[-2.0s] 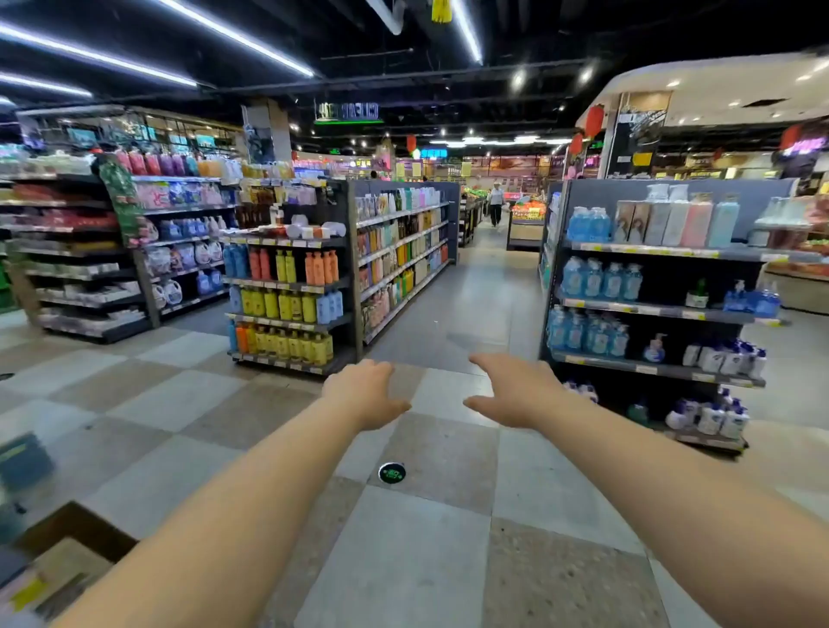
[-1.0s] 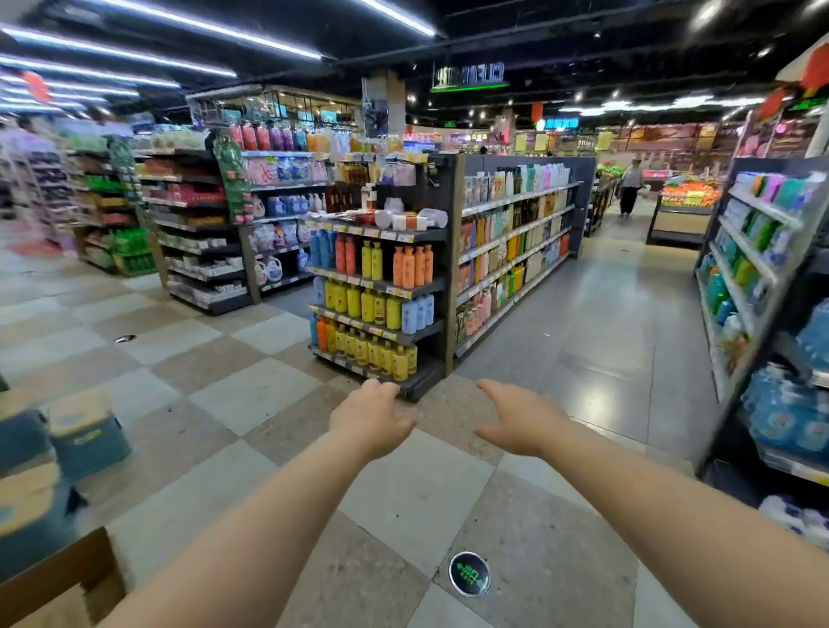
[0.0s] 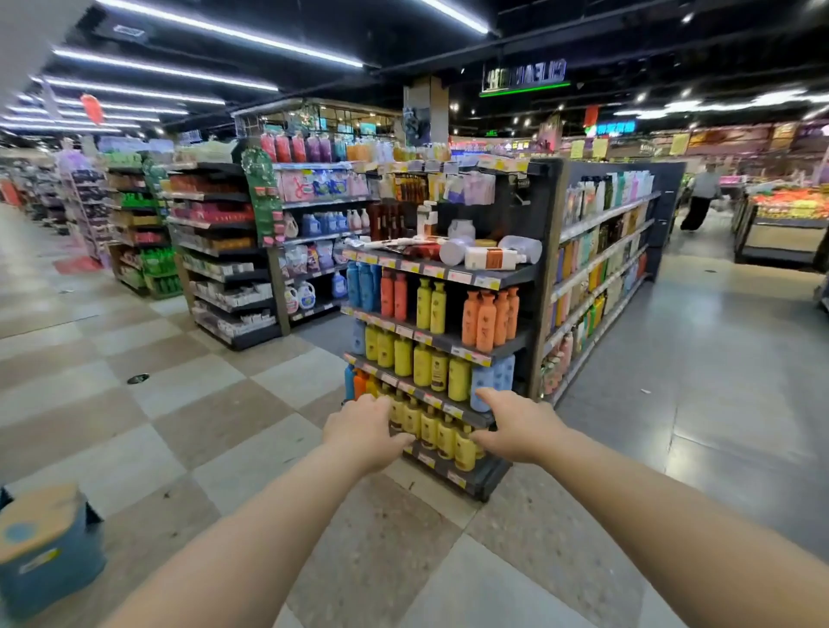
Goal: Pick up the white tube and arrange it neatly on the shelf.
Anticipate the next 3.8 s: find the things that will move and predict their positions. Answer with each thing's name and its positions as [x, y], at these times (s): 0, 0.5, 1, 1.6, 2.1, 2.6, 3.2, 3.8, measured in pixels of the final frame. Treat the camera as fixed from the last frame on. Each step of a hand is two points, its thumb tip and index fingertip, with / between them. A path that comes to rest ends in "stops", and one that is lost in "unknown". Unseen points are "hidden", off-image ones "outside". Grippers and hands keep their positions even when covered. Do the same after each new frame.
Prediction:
white tube with black portrait print: hidden [420, 245] [420, 245] [420, 245] [420, 245] [426, 249] [411, 219] [378, 216]
left hand: [416, 431]/[393, 408] [395, 324]/[379, 313] [372, 278]/[365, 271] [362, 254]/[357, 249] [387, 237]/[385, 234] [412, 245]/[417, 244] [397, 224]/[398, 217] [356, 231]/[361, 228]
right hand: [467, 430]/[472, 387] [420, 325]/[426, 302] [387, 279]/[395, 264] [373, 254]/[378, 244] [401, 238]/[407, 231] [420, 244]/[427, 238] [400, 218]/[405, 218] [369, 214]/[371, 208]

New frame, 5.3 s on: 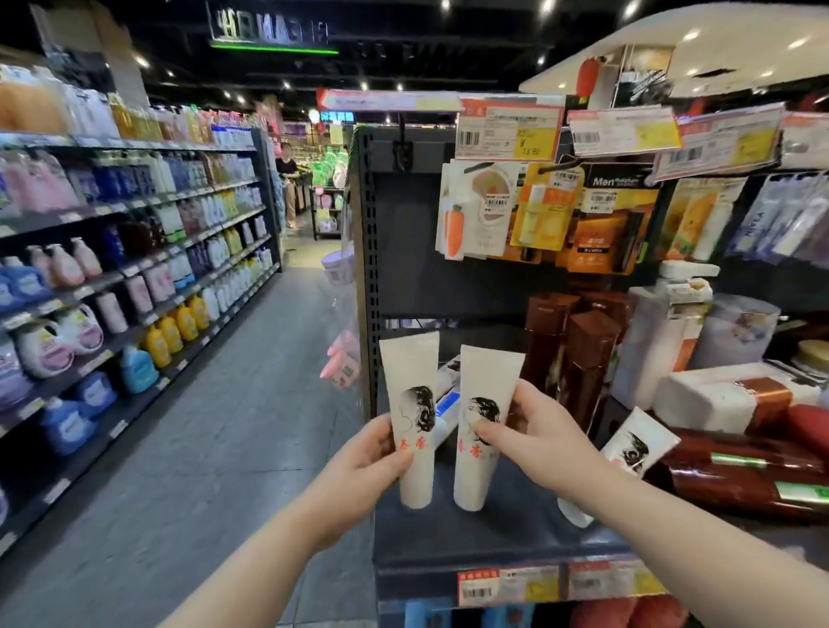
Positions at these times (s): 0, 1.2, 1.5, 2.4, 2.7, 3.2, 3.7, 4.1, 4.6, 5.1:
white tube with black portrait print: [482, 425] [482, 449] stops
white tube with black portrait print: [413, 417] [422, 444] [421, 444] [415, 447] stops
white tube with black portrait print: [622, 464] [622, 464] [622, 464] [618, 457] [623, 458] [687, 442] [703, 235] [404, 249] [407, 374] [397, 398]
left hand: [413, 450]/[424, 417] [425, 502]/[427, 454] [426, 500]/[425, 452] [634, 504]/[623, 464] [599, 500]/[601, 464] [680, 531]/[665, 443] [645, 324]/[658, 276] [400, 305]/[415, 265] [410, 419]/[432, 374] [418, 449]/[430, 407]
right hand: [469, 419]/[474, 391] [469, 497]/[468, 465] [465, 499]/[469, 464] [645, 435]/[669, 423] [630, 436]/[653, 427] [707, 385]/[692, 361] [781, 200]/[823, 120] [401, 209]/[408, 191] [413, 331]/[408, 327] [406, 368]/[396, 359]

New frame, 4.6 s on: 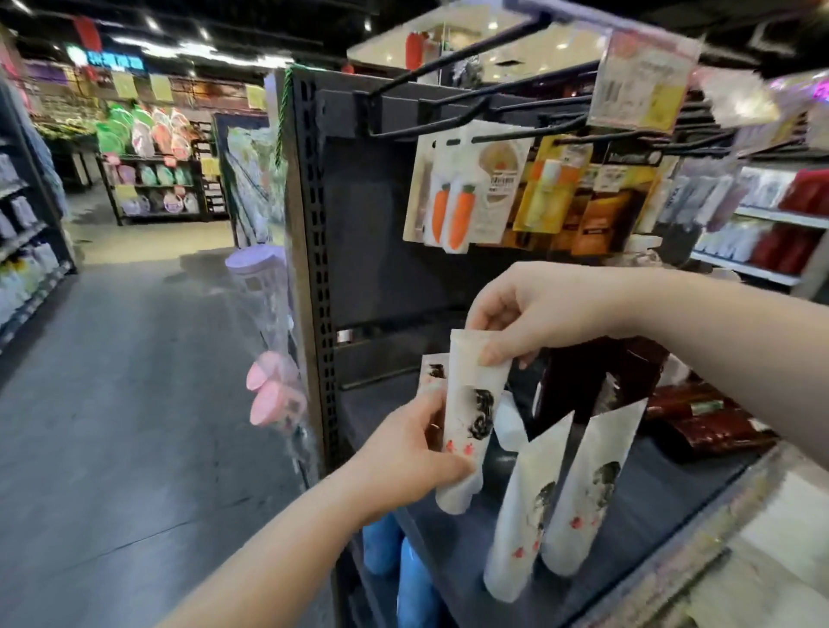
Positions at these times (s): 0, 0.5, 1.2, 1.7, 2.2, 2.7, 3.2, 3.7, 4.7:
white tube with black portrait print: [471, 417] [473, 454] [481, 456] [487, 445] stops
white tube with black portrait print: [434, 379] [434, 379] [434, 379] [434, 379] [434, 379] [433, 373] [420, 356] [395, 367] [395, 397]
left hand: [476, 470]/[481, 404] [488, 502]/[490, 446] [478, 516]/[492, 474] [407, 508]/[419, 468] [355, 424]/[358, 410] [378, 394]/[398, 363] [391, 391]/[414, 370] [439, 439]/[467, 442] [424, 427]/[451, 395]
right hand: [472, 359]/[463, 356] [481, 413]/[467, 404] [527, 305]/[506, 302] outside [331, 454]/[319, 443] [419, 391]/[454, 394] [390, 379]/[420, 373] [361, 397]/[384, 377] [359, 417]/[386, 411]

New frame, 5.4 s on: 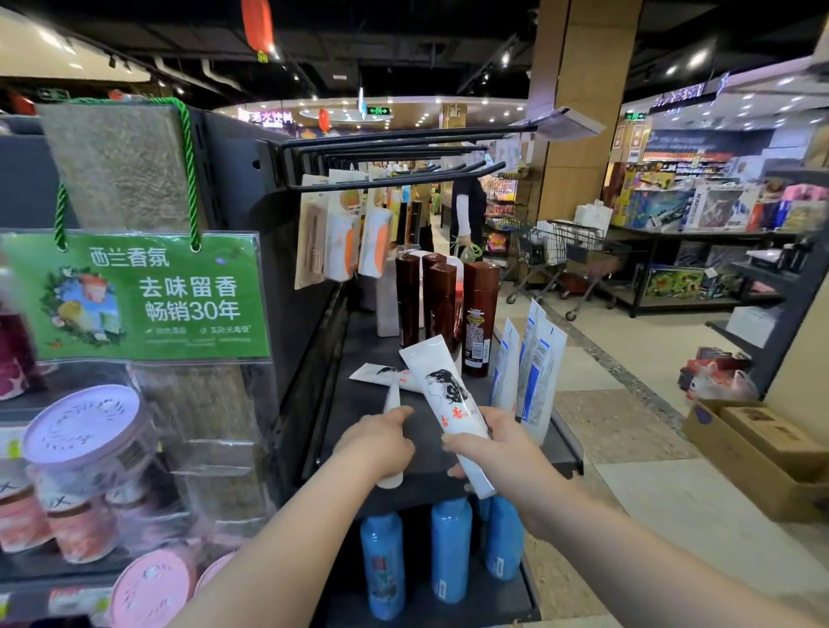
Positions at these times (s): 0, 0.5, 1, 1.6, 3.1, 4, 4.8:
white tube with black portrait print: [449, 400] [505, 340] [696, 297] [696, 312] [481, 347] [491, 344] [492, 347]
white tube with black portrait print: [391, 427] [400, 402] [468, 372] [477, 391] [446, 347] [398, 356] [394, 403]
left hand: [404, 437]/[410, 403] [410, 412]/[397, 373] [554, 374]/[548, 347] [630, 396]/[605, 344] [539, 327]/[519, 292] [480, 341]/[465, 316] [452, 399]/[433, 380]
right hand: [441, 435]/[449, 413] [501, 348]/[494, 354] [714, 298]/[685, 309] [706, 315]/[688, 308] [500, 336]/[497, 334] [507, 322]/[483, 329] [442, 342]/[429, 347]

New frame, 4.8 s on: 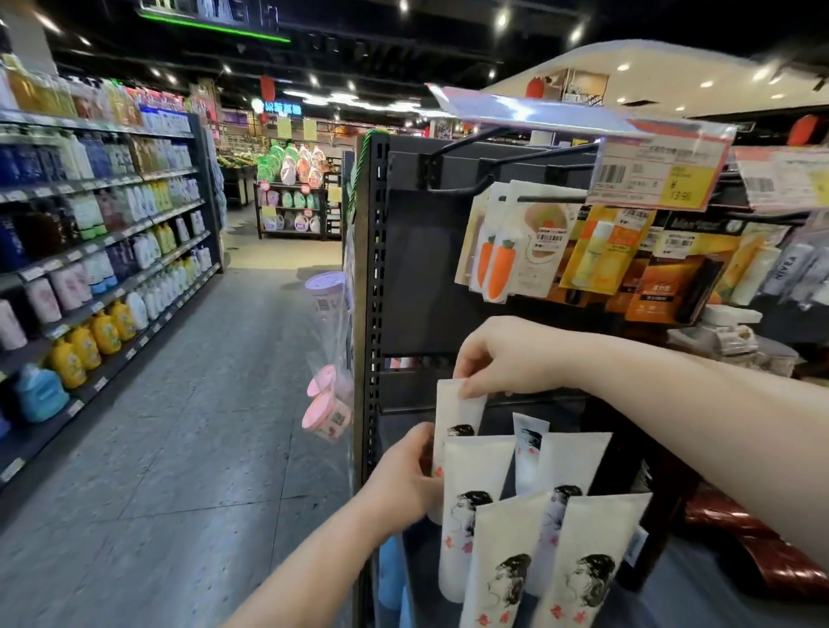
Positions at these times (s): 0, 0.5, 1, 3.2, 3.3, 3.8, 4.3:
white tube with black portrait print: [528, 447] [528, 447] [528, 447] [485, 388] [472, 370] [420, 290] [547, 324]
left hand: [467, 479]/[462, 436] [460, 491]/[466, 463] [460, 489]/[464, 436] [499, 401]/[482, 389] [468, 394]/[467, 368] [422, 345]/[419, 288] [476, 373]/[476, 356]
right hand: [454, 389]/[448, 385] [459, 396]/[454, 393] [459, 396]/[453, 392] [540, 321]/[524, 328] [525, 319]/[514, 324] [439, 274]/[440, 259] [560, 270]/[560, 280]

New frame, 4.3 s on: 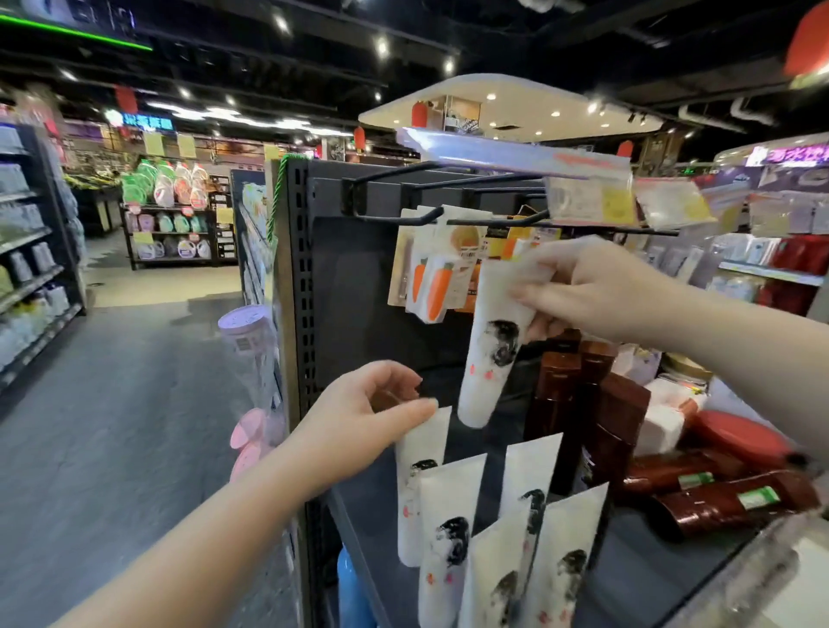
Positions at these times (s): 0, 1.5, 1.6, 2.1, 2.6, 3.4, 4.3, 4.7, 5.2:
white tube with black portrait print: [566, 566] [566, 566] [566, 566] [578, 582] [526, 564] [532, 572] [566, 601] stops
white tube with black portrait print: [492, 580] [492, 580] [492, 580] [488, 603] [464, 609] [485, 619] outside stops
white tube with black portrait print: [448, 537] [448, 537] [448, 537] [448, 537] [448, 537] [448, 537] [448, 537] [434, 486] [412, 500]
white tube with black portrait print: [527, 499] [527, 499] [527, 499] [527, 499] [527, 499] [527, 499] [527, 499] [532, 464] [513, 483]
white tube with black portrait print: [496, 343] [510, 429] [510, 429] [510, 429] [510, 429] [510, 429] [510, 429] [510, 429] hidden
left hand: [434, 399]/[430, 381] [410, 402]/[411, 388] [437, 427]/[423, 429] outside/[497, 596] outside/[483, 608] outside [424, 572]/[446, 561] [471, 484]/[451, 440] [423, 476]/[430, 464]
right hand: [501, 291]/[504, 300] [496, 385]/[484, 384] [526, 414]/[519, 417] [592, 574]/[547, 512] outside/[515, 588] outside [602, 471]/[575, 469] [550, 461]/[509, 422] [511, 455]/[516, 465]

